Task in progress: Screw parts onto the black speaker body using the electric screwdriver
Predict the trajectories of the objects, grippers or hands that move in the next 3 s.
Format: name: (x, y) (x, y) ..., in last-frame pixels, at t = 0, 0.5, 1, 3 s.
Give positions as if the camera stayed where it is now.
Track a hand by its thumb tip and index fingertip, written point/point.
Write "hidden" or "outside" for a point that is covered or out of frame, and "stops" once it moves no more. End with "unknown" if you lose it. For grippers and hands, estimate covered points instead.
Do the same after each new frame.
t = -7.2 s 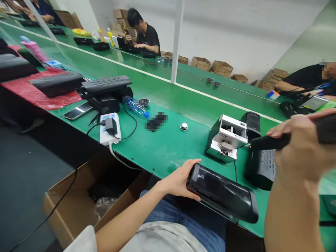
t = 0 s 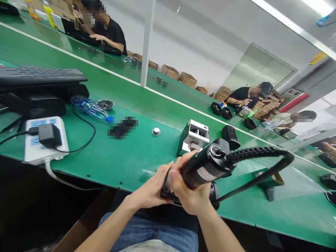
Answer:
black electric screwdriver: (200, 170) (216, 144) (227, 127) (245, 193)
left hand: (173, 203)/(174, 163) (174, 209)/(174, 163) (174, 210)/(174, 163) (172, 208)/(173, 163)

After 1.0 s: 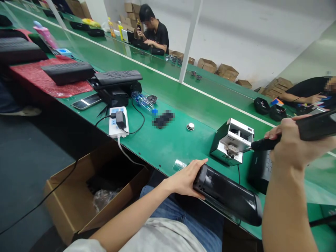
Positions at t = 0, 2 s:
black electric screwdriver: (299, 132) outside
glossy black speaker body: (228, 195) (221, 191)
right hand: (283, 121)/(293, 122) (269, 198)/(285, 209)

